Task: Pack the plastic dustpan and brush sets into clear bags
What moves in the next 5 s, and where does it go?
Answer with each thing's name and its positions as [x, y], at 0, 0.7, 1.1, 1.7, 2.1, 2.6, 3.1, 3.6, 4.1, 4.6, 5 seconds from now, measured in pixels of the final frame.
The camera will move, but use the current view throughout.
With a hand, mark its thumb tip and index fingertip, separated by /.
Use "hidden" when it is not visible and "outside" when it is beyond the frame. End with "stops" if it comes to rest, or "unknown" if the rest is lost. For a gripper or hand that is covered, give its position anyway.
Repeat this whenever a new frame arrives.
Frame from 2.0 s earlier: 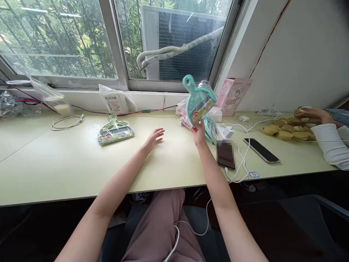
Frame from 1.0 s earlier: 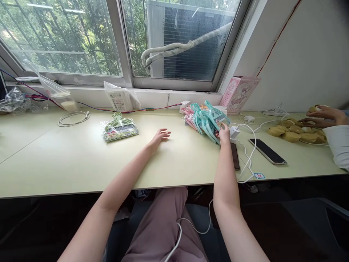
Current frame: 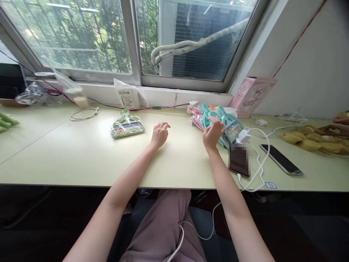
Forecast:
green dustpan: [128, 125] [128, 125] [137, 126] [153, 126] [154, 126] [174, 133] [175, 130] [178, 130] [174, 127] [181, 127] [181, 134]
green brush with gray bristles: [128, 127] [128, 127] [138, 127] [154, 127] [154, 127] [174, 134] [176, 131] [178, 131] [175, 127] [182, 128] [182, 134]
colorful label card: [129, 130] [129, 130] [141, 130] [158, 130] [157, 130] [175, 139] [176, 139] [177, 139] [176, 136] [186, 134] [189, 137]
clear plastic bag: [127, 127] [127, 127] [137, 127] [153, 126] [154, 126] [173, 135] [175, 132] [177, 131] [173, 129] [180, 129] [178, 135]
left hand: [167, 131]/[171, 128] [156, 130]/[155, 127] [134, 127]/[118, 122] [156, 132]/[157, 128] [151, 129]/[141, 122] [167, 137]/[165, 126] [164, 130]/[162, 126] [170, 130]/[169, 126] [163, 126]/[161, 123] [170, 125]/[173, 127] [150, 117]/[155, 120]
right hand: [210, 128]/[208, 117] [187, 136]/[182, 136] [185, 137]/[181, 139] [183, 138]/[179, 135] [183, 138]/[179, 134] [180, 140]/[181, 131] [184, 137]/[185, 124] [180, 139]/[177, 137] [178, 139]/[176, 140] [184, 129]/[186, 129] [186, 132]/[188, 128]

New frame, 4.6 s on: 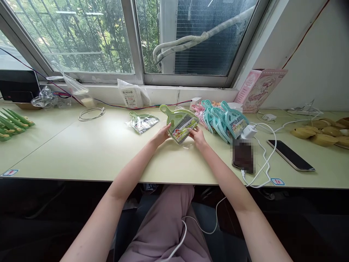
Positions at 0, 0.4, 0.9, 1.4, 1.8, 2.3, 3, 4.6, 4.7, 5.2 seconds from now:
green dustpan: [181, 124] [181, 130] [180, 136] [183, 130] [191, 124] [190, 124] [182, 125] [163, 128] [161, 138] [158, 139]
green brush with gray bristles: [182, 124] [182, 130] [181, 136] [184, 130] [192, 124] [192, 124] [182, 125] [204, 136] [191, 140] [189, 143]
colorful label card: [185, 130] [188, 133] [187, 137] [190, 130] [196, 126] [196, 127] [188, 130] [198, 135] stops
clear plastic bag: [181, 126] [180, 132] [179, 139] [179, 133] [179, 129] [120, 116] [109, 127] stops
left hand: [172, 123]/[175, 124] [153, 115]/[158, 118] [169, 129]/[168, 131] [164, 123]/[163, 125] [173, 133]/[171, 135] [133, 120]/[135, 120] [172, 125]/[173, 128] [156, 124]/[155, 127] [154, 130]/[151, 131] [146, 118]/[147, 123]
right hand: [186, 126]/[189, 126] [188, 130]/[191, 125] [186, 134]/[186, 129] [191, 128]/[195, 123] [199, 126]/[203, 122] [198, 127]/[200, 123] [190, 128]/[193, 127] [196, 122]/[194, 127] [193, 125]/[193, 131] [203, 119]/[198, 129]

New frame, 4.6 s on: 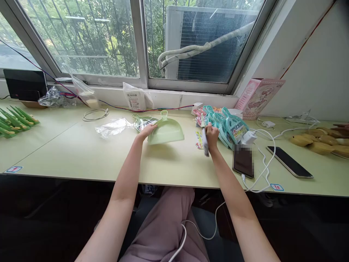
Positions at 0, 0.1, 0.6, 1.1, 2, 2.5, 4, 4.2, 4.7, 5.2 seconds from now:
green dustpan: [166, 131] [163, 141] [160, 141] [160, 141] [162, 128] [183, 140] [173, 128] [172, 127] [177, 128] [183, 130]
green brush with gray bristles: [205, 140] [192, 143] [190, 147] [190, 147] [189, 142] [183, 141] [172, 130] [172, 128] [177, 129] [183, 131]
colorful label card: [199, 140] [199, 140] [199, 140] [199, 140] hidden hidden [199, 141] [199, 142] [188, 133] [187, 135]
left hand: [159, 126]/[157, 130] [156, 132]/[154, 133] [149, 121]/[150, 125] [144, 120]/[148, 125] [155, 121]/[154, 120] [182, 132]/[181, 129] [167, 127]/[164, 125] [168, 127]/[165, 124] [175, 129]/[168, 125] [183, 135]/[171, 125]
right hand: [198, 126]/[196, 131] [195, 129]/[195, 135] [205, 123]/[200, 133] [214, 122]/[204, 131] [190, 131]/[189, 128] [189, 130]/[189, 130] [196, 142]/[197, 135] [197, 145]/[199, 138] [188, 130]/[189, 132] [187, 135]/[195, 129]

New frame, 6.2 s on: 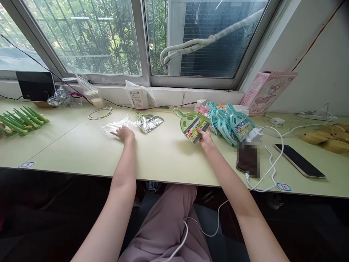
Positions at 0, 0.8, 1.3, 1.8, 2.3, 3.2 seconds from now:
clear plastic bag: [118, 127] [161, 125] [158, 128] [157, 129] [169, 121] [168, 113]
left hand: [126, 130]/[126, 127] [156, 124]/[159, 129] [148, 116]/[152, 113] [172, 130]/[170, 134] [178, 132]/[175, 136] [170, 128]/[171, 131]

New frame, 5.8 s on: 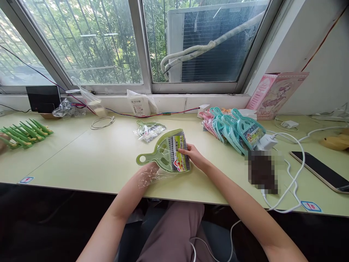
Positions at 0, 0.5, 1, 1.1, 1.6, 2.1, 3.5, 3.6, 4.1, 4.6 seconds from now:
green dustpan: [171, 152] [168, 154] [183, 137] [191, 133] [195, 130] [193, 130] [200, 130] [199, 130] [199, 129] [204, 128]
green brush with gray bristles: [171, 153] [168, 154] [184, 138] [191, 134] [195, 130] [194, 130] [200, 130] [199, 130] [199, 129] [204, 128]
colorful label card: [179, 153] [178, 154] [192, 140] [200, 136] [203, 134] [200, 135] [203, 135] [202, 135] [202, 135] [206, 133]
clear plastic bag: hidden hidden [178, 130] [188, 126] [193, 125] [193, 126] [198, 127] [198, 127] [198, 126] [203, 125]
right hand: [178, 150]/[176, 148] [175, 152]/[174, 148] [191, 138]/[191, 137] [197, 135]/[198, 134] [199, 134]/[200, 134] [198, 134]/[198, 134] [204, 133]/[203, 134] [203, 133]/[203, 135] [205, 133]/[203, 133] [211, 131]/[211, 130]

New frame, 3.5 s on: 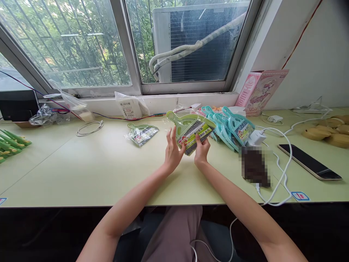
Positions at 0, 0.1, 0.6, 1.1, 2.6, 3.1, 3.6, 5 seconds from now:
green dustpan: [193, 130] [192, 130] [192, 130] [197, 128] [163, 158] [162, 163] [181, 135] [195, 124]
green brush with gray bristles: [193, 130] [192, 130] [192, 130] [197, 128] [163, 158] [162, 163] [181, 135] [195, 125]
colorful label card: [196, 135] [195, 136] [196, 136] [199, 134] [173, 159] [171, 163] [187, 139] [197, 132]
clear plastic bag: [190, 127] [191, 127] [191, 127] [196, 126] hidden hidden [180, 131] [195, 123]
left hand: [183, 144]/[175, 126] [181, 144]/[175, 127] [186, 142]/[167, 126] [196, 148]/[194, 147] unknown
right hand: [197, 133]/[197, 134] [196, 134]/[196, 135] [198, 133]/[196, 133] [204, 131]/[203, 130] [171, 156]/[169, 153] [170, 160]/[168, 157] [187, 136]/[188, 135] [199, 131]/[200, 127]

